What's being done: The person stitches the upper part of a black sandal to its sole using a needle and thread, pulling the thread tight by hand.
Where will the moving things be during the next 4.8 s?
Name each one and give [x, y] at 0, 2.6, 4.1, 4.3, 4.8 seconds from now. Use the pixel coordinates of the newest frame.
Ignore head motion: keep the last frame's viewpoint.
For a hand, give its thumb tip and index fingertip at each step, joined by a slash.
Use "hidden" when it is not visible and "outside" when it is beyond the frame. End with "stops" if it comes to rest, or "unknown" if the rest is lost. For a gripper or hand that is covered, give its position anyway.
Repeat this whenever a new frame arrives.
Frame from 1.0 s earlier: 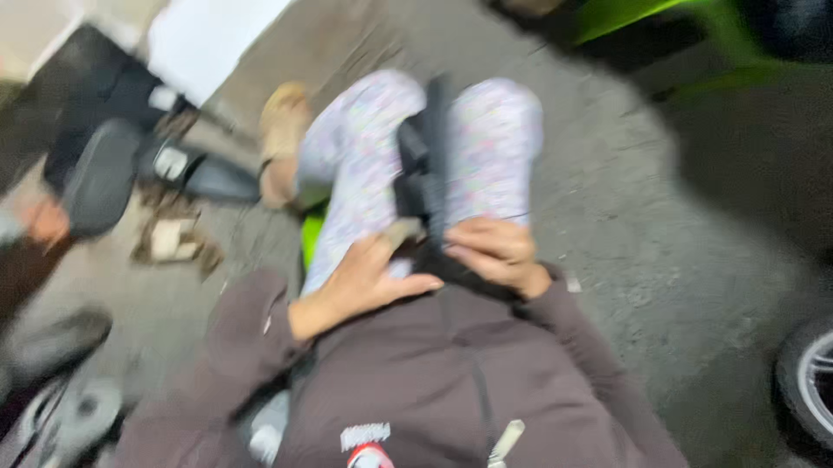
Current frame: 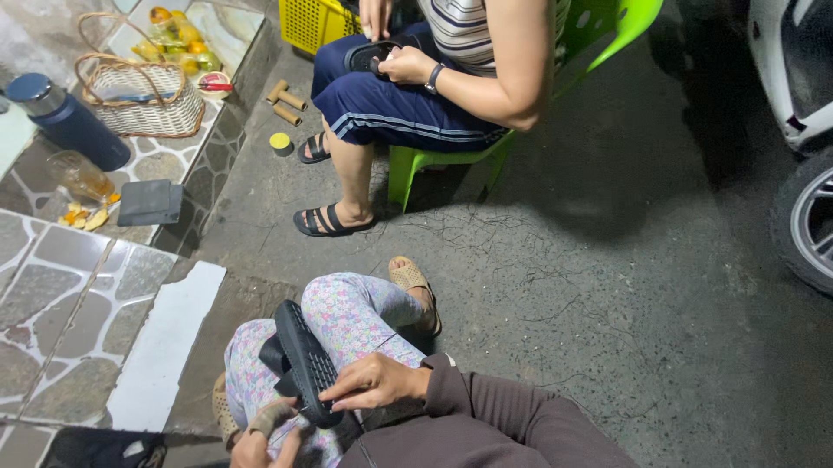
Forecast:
left hand: [295, 428]/[292, 411] [311, 444]/[328, 424] [324, 402]/[319, 389] [323, 399]/[312, 392] [330, 393]/[307, 401]
right hand: [338, 410]/[323, 398] [398, 391]/[368, 392] [377, 371]/[353, 360] [383, 372]/[364, 362] [308, 225]/[300, 209]

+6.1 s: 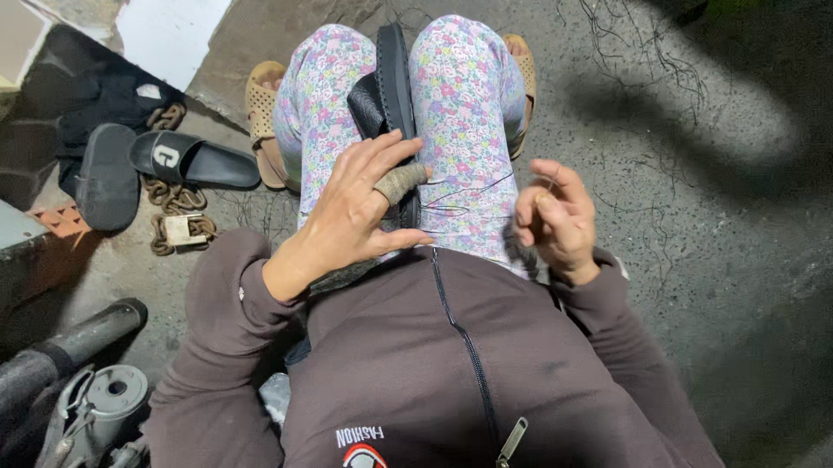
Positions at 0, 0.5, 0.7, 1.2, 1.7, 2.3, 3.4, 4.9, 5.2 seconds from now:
black cross-strap sandal: [392, 114] [390, 113] [392, 117] [390, 122] [390, 118] [391, 115] [434, 148] [364, 29] [363, 29]
wooden-handled stitching awl: [544, 202] [470, 217] [475, 217] [478, 218] [482, 219] [487, 219] [598, 200] [492, 86] [490, 87]
left hand: [433, 238]/[376, 221] [433, 238]/[389, 213] [443, 231]/[435, 170] [433, 239]/[418, 157] [441, 241]/[423, 154] [438, 238]/[428, 163] [454, 193]/[438, 109] [193, 8]/outside [198, 17]/outside
right hand: [544, 198]/[540, 159] [462, 224]/[453, 179] [481, 223]/[463, 213] [815, 265]/[808, 289] [456, 213]/[458, 207] [465, 233]/[469, 232] [560, 182]/[582, 150] [482, 20]/[479, 4] [481, 21]/[477, 2]

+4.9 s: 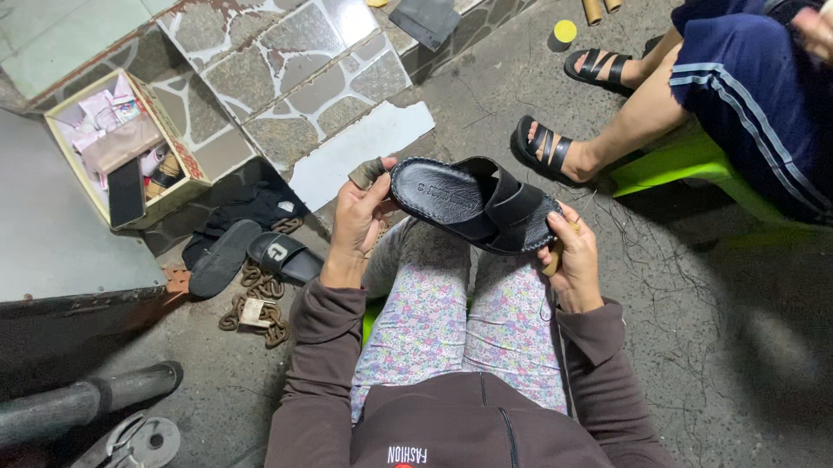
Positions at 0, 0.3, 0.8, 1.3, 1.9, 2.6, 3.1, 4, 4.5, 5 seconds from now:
black cross-strap sandal: [476, 205] [476, 205] [470, 208] [438, 191] [422, 176] [393, 226] [242, 168] [344, 225] [349, 226] [354, 228]
wooden-handled stitching awl: [553, 257] [552, 258] [545, 251] [549, 175] [525, 171] [481, 216] [517, 270] [502, 255] [499, 266] [491, 270]
left hand: [388, 175]/[391, 162] [387, 180]/[390, 166] [386, 178]/[386, 165] [375, 202]/[378, 187] [351, 200]/[348, 183] [348, 235]/[353, 212] [225, 198]/[219, 201] [313, 238]/[309, 228] unknown
right hand: [552, 217]/[551, 207] [552, 217]/[549, 205] [551, 215]/[550, 199] [517, 170]/[524, 149] [505, 152]/[506, 137] [464, 215]/[466, 184] [523, 283]/[506, 245] [505, 263]/[492, 230] [510, 271]/[499, 248] [514, 287]/[491, 258]

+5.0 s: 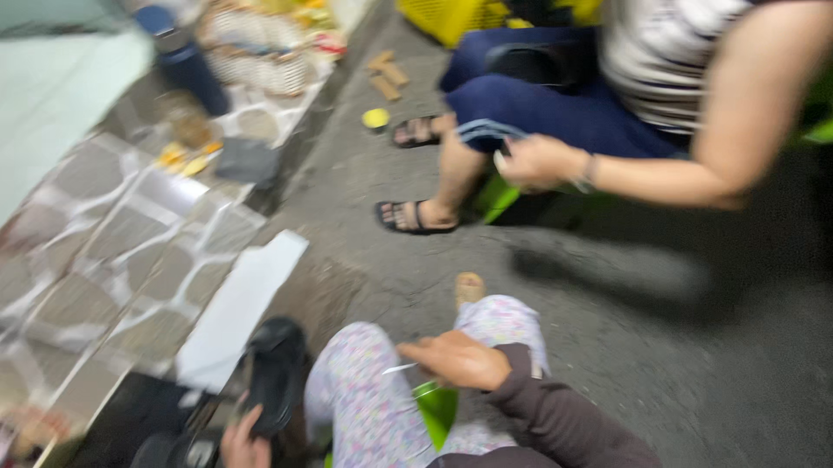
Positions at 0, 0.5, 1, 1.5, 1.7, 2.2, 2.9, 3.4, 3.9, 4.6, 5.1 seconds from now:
black cross-strap sandal: [273, 374] [285, 359] outside [7, 96] stops
wooden-handled stitching awl: [410, 365] [425, 351] [425, 342] [424, 344] [424, 343] [419, 335] [421, 344] [419, 344] [456, 319] [459, 305] [425, 308]
left hand: [260, 416]/[253, 403] [243, 394]/[234, 381] outside [289, 319]/[286, 310] [299, 329]/[297, 319] [335, 335]/[335, 323] [384, 325]/[385, 310] [396, 341]/[389, 335] [402, 341]/[385, 352] [453, 347]/[431, 347] [423, 375]/[413, 330]
right hand: [437, 370]/[405, 354] [435, 360]/[408, 338] [430, 356]/[407, 333] [430, 356]/[407, 333] [431, 356]/[408, 332] [413, 348]/[394, 324] [414, 348]/[403, 323] [415, 351]/[401, 323] [435, 325]/[428, 297] [430, 307]/[426, 298] [394, 314]/[394, 319]

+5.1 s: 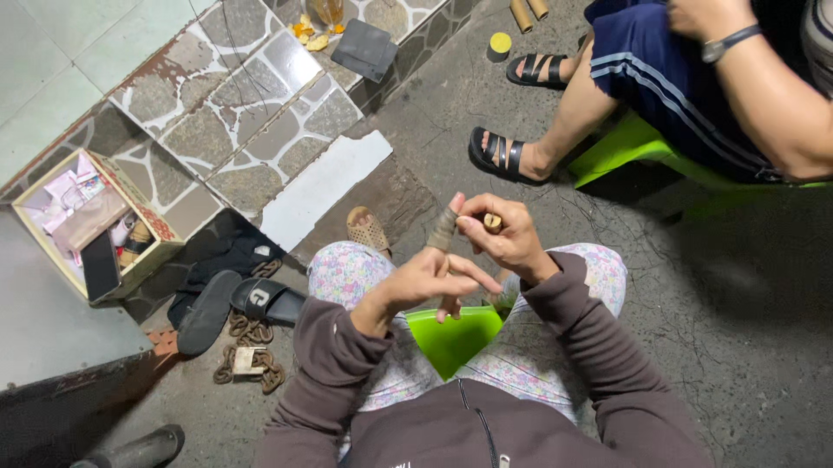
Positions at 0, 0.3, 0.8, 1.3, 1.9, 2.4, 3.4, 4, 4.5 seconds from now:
wooden-handled stitching awl: [492, 222] [492, 227] [490, 226] [504, 240] [611, 239] [529, 233] [552, 194] [500, 163] [508, 165]
black cross-strap sandal: outside outside outside outside [476, 235] [472, 240] [435, 208] [462, 219] [462, 192]
left hand: [472, 283]/[473, 242] [465, 257]/[459, 224] [454, 255]/[457, 226] [442, 198]/[428, 181] [447, 231]/[437, 226] [485, 245]/[473, 240] [441, 197]/[442, 186] [443, 221]/[452, 202] [445, 205]/[457, 192]
right hand: [461, 219]/[459, 224] [463, 226]/[462, 231] [457, 232]/[455, 211] [472, 229]/[469, 220] [577, 216]/[579, 209] [498, 223]/[493, 213] [524, 178]/[523, 166] [466, 177]/[469, 159] [475, 170]/[486, 151]

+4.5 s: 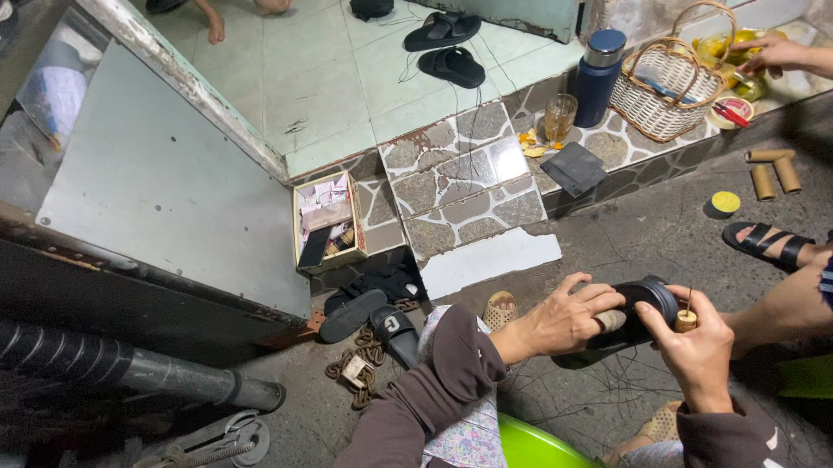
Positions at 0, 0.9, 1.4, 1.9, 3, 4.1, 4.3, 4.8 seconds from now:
wooden-handled stitching awl: [686, 319] [717, 317] [770, 321] [738, 315] [733, 323] [769, 334] [814, 375] [689, 441]
black cross-strap sandal: [618, 322] [632, 298] [660, 285] [622, 285] [629, 266] [665, 270] [689, 282] [620, 463]
black stitching thread: hidden [613, 303] [653, 348] hidden [627, 330] [609, 318] [517, 291] [492, 354]
left hand: [598, 324]/[616, 318] [544, 285]/[549, 280] [466, 270]/[462, 250] [544, 273]/[544, 244] [586, 307]/[579, 292] [560, 332]/[577, 322] [460, 290]/[468, 270] unknown
right hand: [644, 306]/[664, 294] [678, 293]/[704, 282] [734, 290]/[755, 282] [711, 290]/[716, 277] [695, 294]/[696, 295] [727, 300]/[734, 298] [774, 333]/[796, 326] [642, 431]/[650, 404]

